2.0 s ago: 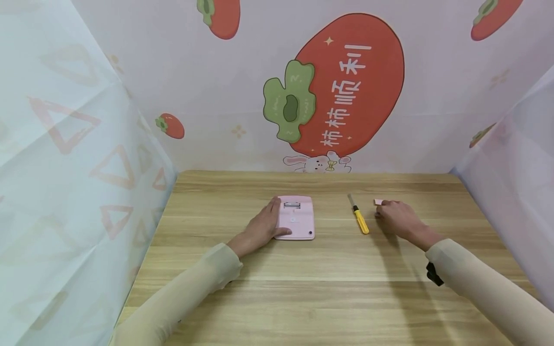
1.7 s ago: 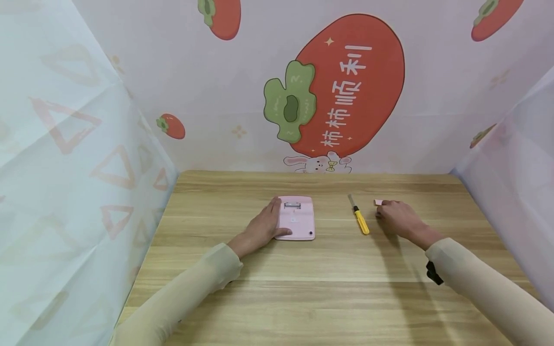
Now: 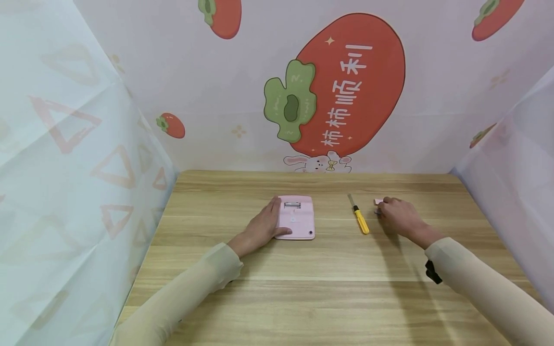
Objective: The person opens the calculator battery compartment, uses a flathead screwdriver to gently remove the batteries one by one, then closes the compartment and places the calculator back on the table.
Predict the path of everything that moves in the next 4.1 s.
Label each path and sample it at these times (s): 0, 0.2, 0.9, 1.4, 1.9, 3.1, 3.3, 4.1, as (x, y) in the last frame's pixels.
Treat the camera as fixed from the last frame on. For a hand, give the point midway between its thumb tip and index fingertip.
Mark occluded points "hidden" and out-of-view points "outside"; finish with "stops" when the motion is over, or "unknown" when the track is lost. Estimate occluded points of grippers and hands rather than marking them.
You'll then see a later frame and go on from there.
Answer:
right hand: (378, 214) (379, 214) (374, 208) (363, 204) (357, 207) (354, 215) stops

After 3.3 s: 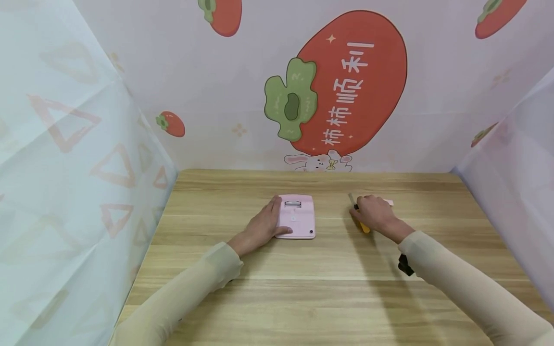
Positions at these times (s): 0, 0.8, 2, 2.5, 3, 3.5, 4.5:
yellow-handled screwdriver: (359, 214) (358, 211) (357, 205) (353, 203) (349, 201) (345, 202) (333, 197)
right hand: (355, 213) (355, 212) (356, 207) (353, 208) (349, 207) (344, 206) (335, 202)

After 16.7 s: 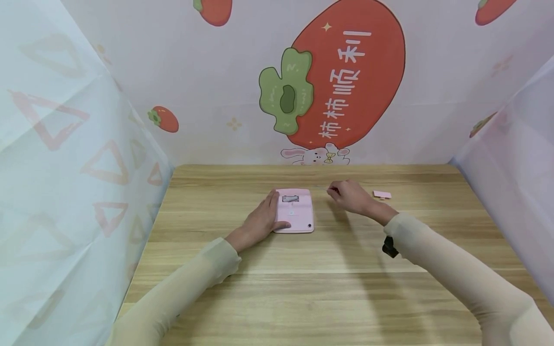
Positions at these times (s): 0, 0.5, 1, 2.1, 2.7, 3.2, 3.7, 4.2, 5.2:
yellow-handled screwdriver: (329, 192) (340, 190) (358, 194) (362, 204) stops
right hand: (325, 194) (333, 192) (344, 192) (352, 201) (353, 206) (352, 205) (351, 203) (351, 197) (317, 192)

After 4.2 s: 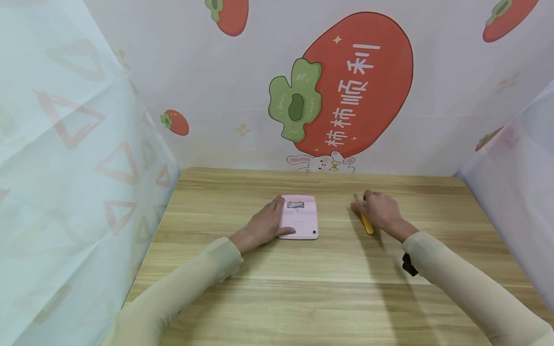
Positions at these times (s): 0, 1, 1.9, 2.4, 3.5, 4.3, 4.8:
right hand: (356, 204) (322, 199) (298, 204) (291, 206) stops

